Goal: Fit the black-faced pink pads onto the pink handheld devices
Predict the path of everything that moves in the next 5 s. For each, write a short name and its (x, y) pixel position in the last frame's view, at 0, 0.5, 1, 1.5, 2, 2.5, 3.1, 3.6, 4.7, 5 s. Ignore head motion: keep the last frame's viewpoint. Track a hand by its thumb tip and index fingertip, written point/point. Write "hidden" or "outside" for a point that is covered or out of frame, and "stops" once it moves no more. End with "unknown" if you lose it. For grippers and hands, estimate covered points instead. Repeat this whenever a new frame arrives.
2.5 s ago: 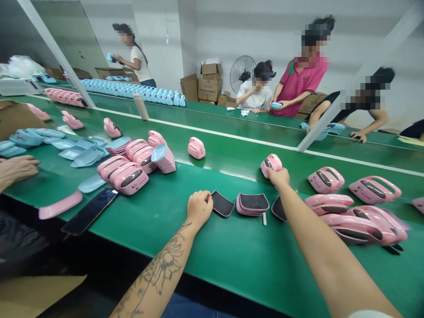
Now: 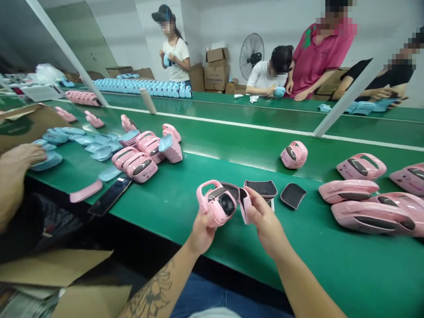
pink handheld device with handle: (217, 203) (226, 218) (228, 222) (229, 220) (232, 225) (233, 223) (225, 220) (222, 221) (225, 232) (283, 185)
black-faced pink pad: (245, 205) (237, 227) (238, 230) (239, 229) (243, 237) (239, 233) (227, 224) (224, 226) (225, 224) (281, 173)
left hand: (213, 209)/(215, 190) (232, 242)/(223, 200) (233, 244)/(228, 203) (237, 246)/(228, 204) (242, 255)/(230, 210) (235, 226)/(239, 210) (218, 213)/(231, 208) (209, 216)/(225, 213) (198, 216)/(220, 215) (226, 186)/(227, 177)
right hand: (248, 205)/(242, 189) (227, 236)/(241, 205) (230, 246)/(241, 207) (229, 247)/(240, 208) (233, 258)/(245, 214) (238, 250)/(240, 217) (234, 230)/(241, 214) (237, 227)/(223, 230) (227, 258)/(236, 224) (272, 196)/(279, 185)

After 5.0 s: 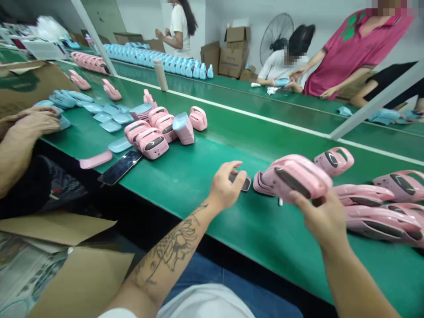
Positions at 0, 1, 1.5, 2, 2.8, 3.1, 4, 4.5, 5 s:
pink handheld device with handle: (298, 178) (328, 150) stops
pink handheld device with handle: (198, 118) (198, 118) (198, 118) (207, 115) (230, 181) (233, 182) (231, 183) stops
black-faced pink pad: (241, 181) (239, 178) (237, 192) (241, 183) (245, 192) (244, 191) (241, 192) (240, 192) (235, 194)
left hand: (243, 171)/(242, 163) (232, 179)/(226, 182) (215, 136)/(201, 126) (217, 112)/(213, 112) (240, 196)/(235, 167) (243, 197)/(238, 169) (243, 197)/(236, 170) (238, 196)/(232, 172) (231, 192)/(231, 173)
right hand: (290, 187)/(297, 178) (226, 197)/(251, 168) (252, 195)/(235, 180) (254, 186)/(234, 174) (241, 196)/(248, 173) (237, 196)/(246, 173) (232, 203)/(242, 174) (229, 205)/(243, 175) (233, 206)/(239, 182)

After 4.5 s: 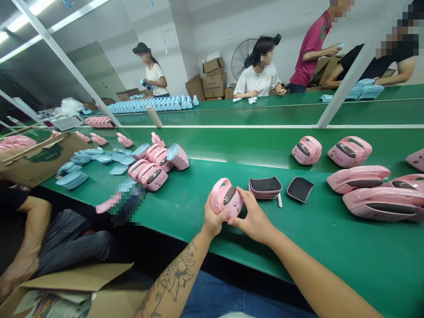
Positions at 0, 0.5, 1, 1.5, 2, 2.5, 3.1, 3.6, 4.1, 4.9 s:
pink handheld device with handle: (226, 198) (224, 199) (227, 201) (221, 195) (225, 198) (224, 197) (223, 206) (225, 210) stops
black-faced pink pad: (234, 205) (230, 208) (231, 209) (224, 200) (227, 203) (226, 203) (224, 218) hidden hidden hidden
left hand: (230, 210)/(223, 187) (225, 206)/(223, 188) (228, 209)/(225, 189) (210, 196)/(221, 186) (213, 197)/(226, 190) (206, 190)/(218, 188) (206, 193)/(218, 196) (203, 197)/(222, 198) (203, 195)/(221, 196) (206, 198)/(221, 196)
right hand: (227, 219)/(235, 187) (231, 220)/(229, 195) (229, 222)/(232, 203) (238, 199)/(240, 196) (237, 202)/(228, 204) (227, 212)/(230, 195) (229, 215)/(229, 197) (227, 225)/(228, 198) (228, 225)/(230, 196) (229, 224)/(230, 195)

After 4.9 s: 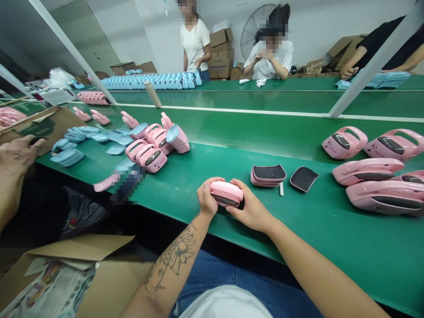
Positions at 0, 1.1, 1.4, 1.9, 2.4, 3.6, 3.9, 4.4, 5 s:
pink handheld device with handle: (227, 193) (231, 186) (231, 184) (233, 183) (233, 183) (235, 172) (290, 132) (302, 134) (325, 134)
black-faced pink pad: hidden (230, 193) (230, 191) (233, 189) (232, 189) (236, 183) (285, 140) hidden hidden
left hand: (206, 182)/(222, 181) (217, 181)/(221, 175) (217, 182)/(220, 174) (228, 191)/(224, 169) (224, 192)/(223, 169) (213, 168)/(225, 166) (247, 176)/(243, 164) (254, 180)/(251, 163) (252, 176)/(253, 170)
right hand: (229, 209)/(231, 181) (234, 193)/(236, 176) (237, 187)/(236, 176) (239, 184)/(236, 178) (239, 184)/(236, 178) (239, 178)/(246, 162) (281, 138)/(298, 133) (298, 136)/(323, 131) (281, 169)/(280, 169)

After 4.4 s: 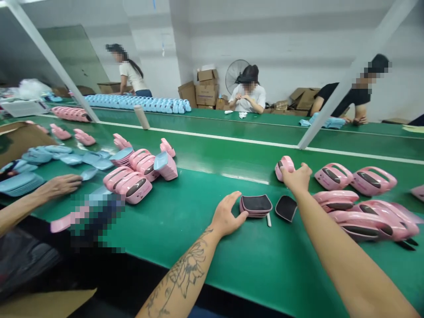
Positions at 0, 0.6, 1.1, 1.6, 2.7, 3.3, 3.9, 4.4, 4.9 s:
pink handheld device with handle: (285, 168) (307, 173) stops
pink handheld device with handle: (167, 148) (167, 148) (167, 148) (167, 148) (167, 148) (167, 148) (179, 150) (178, 148) (205, 206)
black-faced pink pad: (256, 203) (256, 202) (258, 202) (258, 202) (256, 203) (257, 212) (230, 230) (221, 232) (252, 216)
left hand: (246, 213)/(242, 194) (244, 207)/(244, 201) (246, 209)/(245, 203) (245, 208)/(244, 202) (243, 204)/(237, 202) (241, 206)/(244, 204) (200, 155)/(187, 149) (189, 145)/(184, 146) (214, 220)/(202, 209)
right hand: (281, 169)/(300, 165) (270, 201)/(269, 200) (276, 201)/(272, 198) (275, 201)/(271, 197) (272, 211)/(269, 196) (270, 224)/(256, 197) (241, 220)/(222, 221) (228, 238)/(213, 223) (273, 211)/(244, 209)

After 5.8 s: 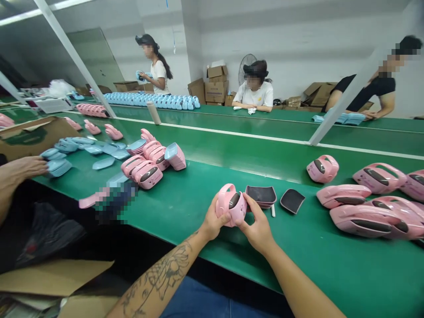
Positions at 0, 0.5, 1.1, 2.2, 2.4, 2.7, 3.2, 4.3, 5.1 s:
black-faced pink pad: (239, 210) (237, 208) (236, 210) (235, 208) (235, 209) (233, 211) (230, 209) (232, 203) (224, 216)
left hand: (231, 215)/(228, 189) (231, 212)/(226, 188) (234, 217)/(227, 190) (235, 217)/(227, 190) (231, 213)/(224, 190) (227, 209)/(225, 192) (226, 205)/(225, 191) (219, 197)/(228, 191) (206, 191)/(219, 195)
right hand: (234, 217)/(242, 193) (230, 216)/(241, 194) (227, 222)/(239, 195) (227, 222)/(239, 197) (227, 222)/(238, 194) (229, 223)/(235, 194) (225, 221)/(235, 194) (233, 208)/(235, 198) (228, 218)/(232, 196)

